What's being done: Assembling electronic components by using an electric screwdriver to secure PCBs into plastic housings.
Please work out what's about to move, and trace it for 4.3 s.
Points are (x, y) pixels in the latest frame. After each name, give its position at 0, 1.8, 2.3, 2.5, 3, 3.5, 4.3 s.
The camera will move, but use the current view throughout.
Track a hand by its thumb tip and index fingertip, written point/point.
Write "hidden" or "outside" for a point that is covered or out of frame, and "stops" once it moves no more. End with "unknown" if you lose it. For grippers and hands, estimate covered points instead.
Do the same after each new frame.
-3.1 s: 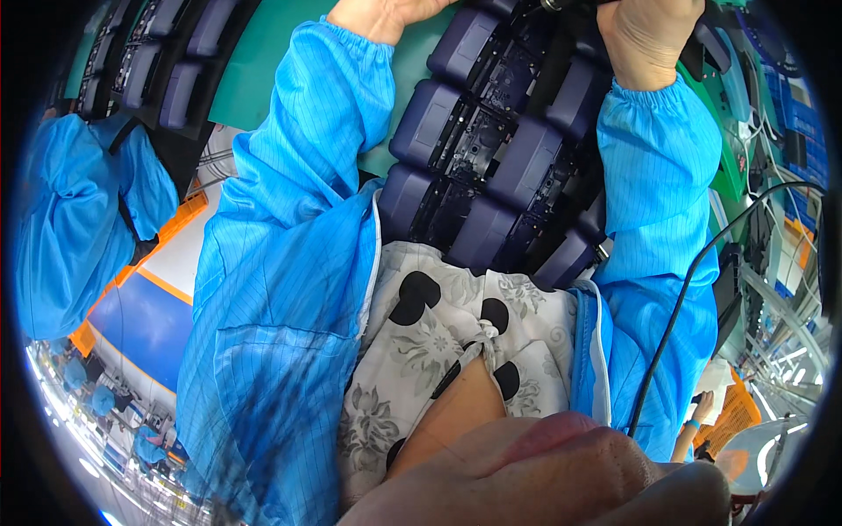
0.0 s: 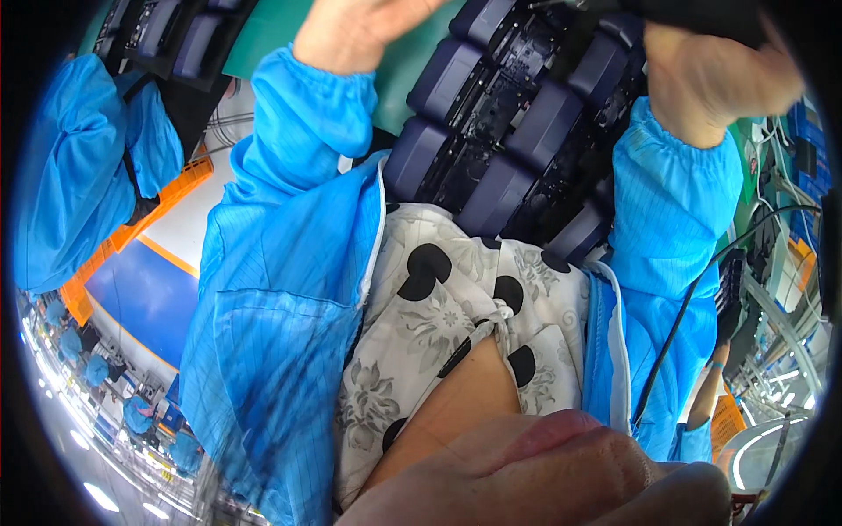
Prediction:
black and green electric screwdriver: (697, 16) hidden hidden hidden outside (600, 39) (537, 64)
left hand: outside outside/(481, 9) outside/(495, 22) outside/(490, 21) outside/(518, 13) outside outside

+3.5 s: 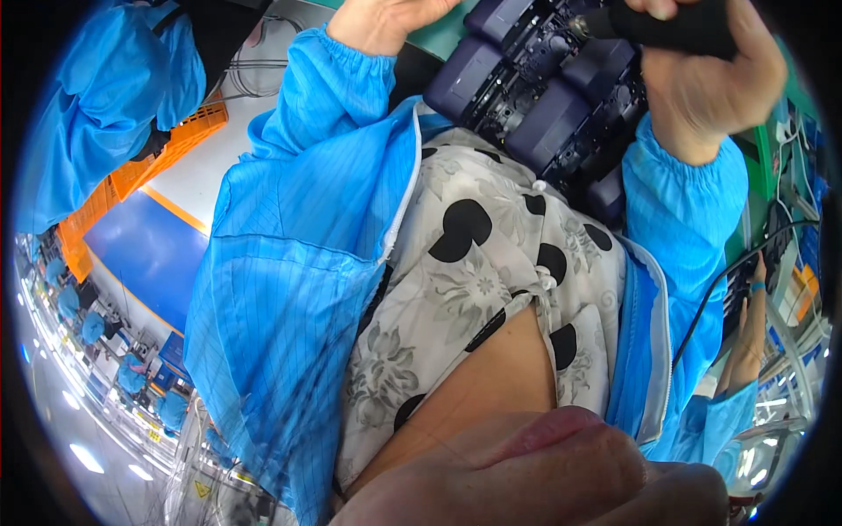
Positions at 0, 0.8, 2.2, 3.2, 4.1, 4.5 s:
black and green electric screwdriver: (678, 26) (603, 36) hidden hidden (760, 64) (691, 72)
left hand: outside outside outside outside/(561, 2) outside outside/(417, 16)

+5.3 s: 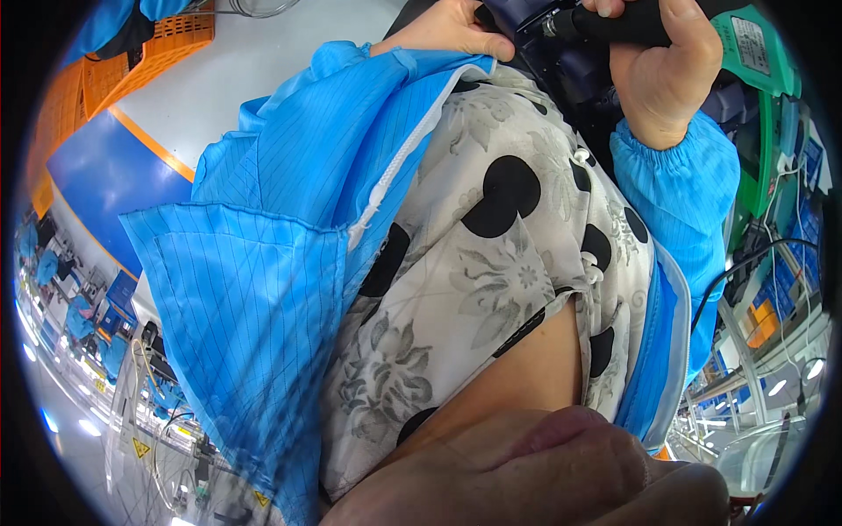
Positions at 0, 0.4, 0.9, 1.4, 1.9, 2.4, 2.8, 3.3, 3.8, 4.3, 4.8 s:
stack of black trays with purple housings: (572, 63) (572, 63) (572, 63) (572, 63) (572, 63) (572, 63) (572, 63) (572, 63) (598, 64) (606, 62) (580, 43)
left hand: (510, 58)/(506, 47) (509, 55)/(503, 51) (517, 43)/(515, 43) outside unknown

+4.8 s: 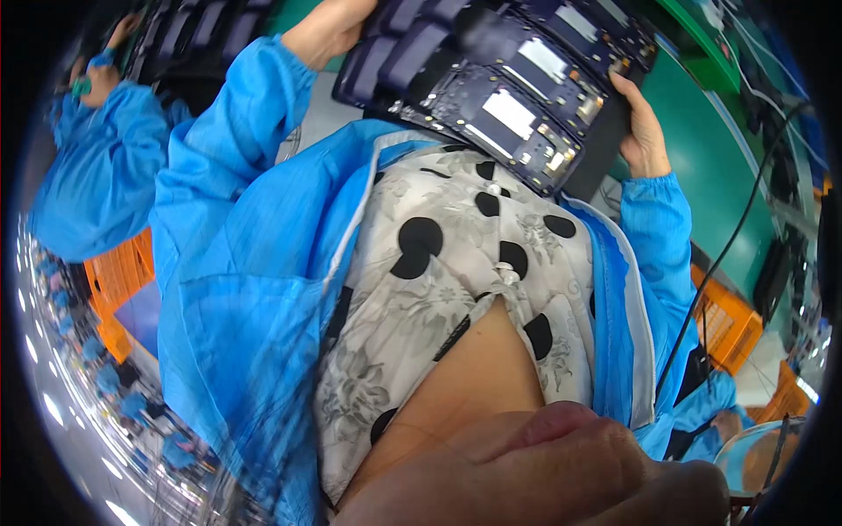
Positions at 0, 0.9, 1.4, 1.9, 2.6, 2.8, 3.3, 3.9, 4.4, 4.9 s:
stack of black trays with purple housings: (493, 72) (516, 85) (512, 93) (512, 112) (532, 64) (530, 57) (508, 49) (526, 78) (503, 68) (564, 80)
left hand: outside (407, 28)/(407, 37) (386, 52)/(396, 42) (409, 69)/(410, 49) outside unknown
right hand: (613, 77)/(601, 70) (679, 122)/(670, 100) (679, 128)/(665, 105) (682, 136)/(673, 116) (665, 125)/(655, 111) (658, 123)/(646, 109) (650, 116)/(643, 105) (649, 103)/(634, 89) (645, 94)/(628, 75) (672, 149)/(657, 120)

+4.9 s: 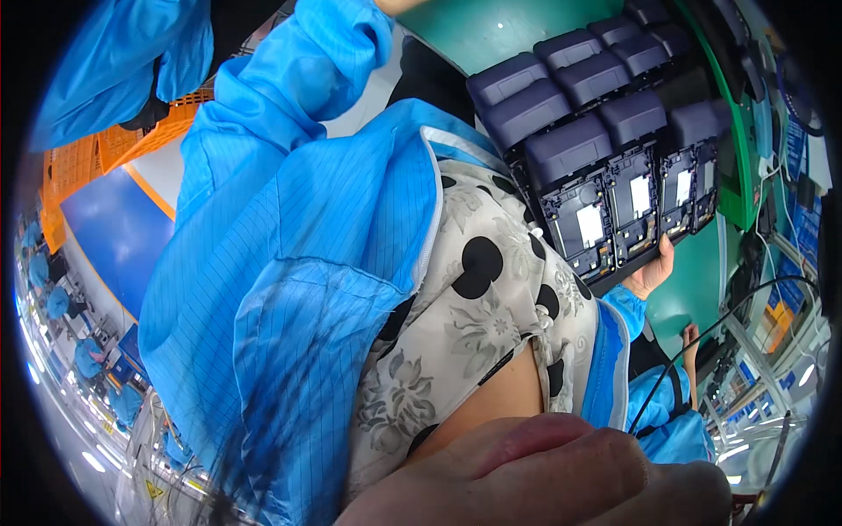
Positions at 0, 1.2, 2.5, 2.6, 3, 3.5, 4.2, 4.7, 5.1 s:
stack of black trays with purple housings: (605, 145) (638, 220) (635, 249) (674, 277) (653, 274) (680, 302) stops
left hand: outside outside outside (542, 53)/(569, 38) (554, 201)/(614, 161) (603, 233)/(627, 224) outside unknown
right hand: (661, 239)/(659, 210) (618, 321)/(618, 295) (591, 342)/(600, 327) (624, 284)/(626, 262) (570, 192)/(573, 192) (641, 299)/(632, 284) outside unknown

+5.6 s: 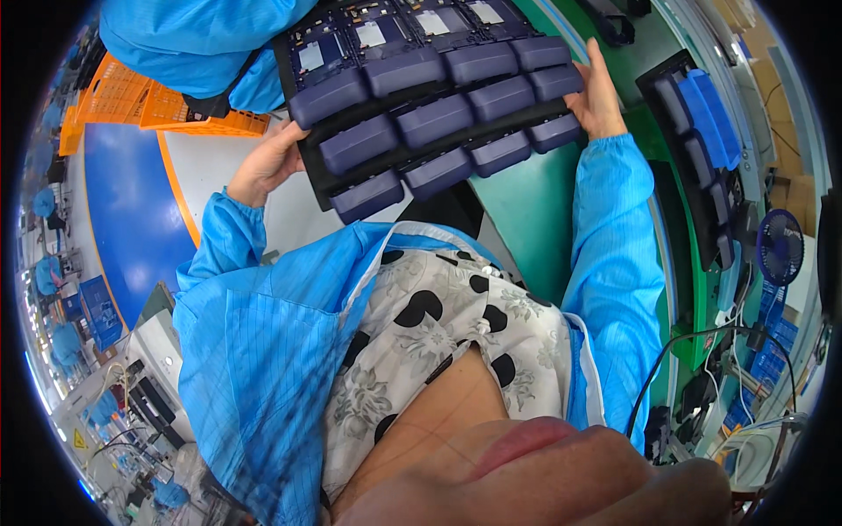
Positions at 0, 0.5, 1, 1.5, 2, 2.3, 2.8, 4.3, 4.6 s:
stack of black trays with purple housings: (432, 99) (416, 130) (483, 270) (555, 313) (558, 286) stops
single black tray with purple housings: (695, 158) (695, 158) (695, 158) (695, 158) (695, 158) (674, 99) (635, 89) (562, 362) (561, 353)
blue plastic screw bin: (710, 118) (710, 118) (710, 118) (710, 118) (710, 118) (710, 118) (629, 39) (625, 348) (631, 344)
left hand: (307, 123)/(323, 111) (266, 96)/(289, 95) (461, 108)/(477, 122) (647, 155)/(628, 156) outside (678, 16)/(655, 9) outside (658, 310)/(659, 299) (675, 301)/(673, 284)
right hand: (593, 38)/(554, 52) (532, 102)/(511, 110) (560, 357)/(540, 333) (529, 392)/(520, 357) (533, 415)/(526, 400) (742, 253)/(720, 244) (739, 199)/(710, 188) (532, 425)/(538, 406) (526, 420)/(533, 398)

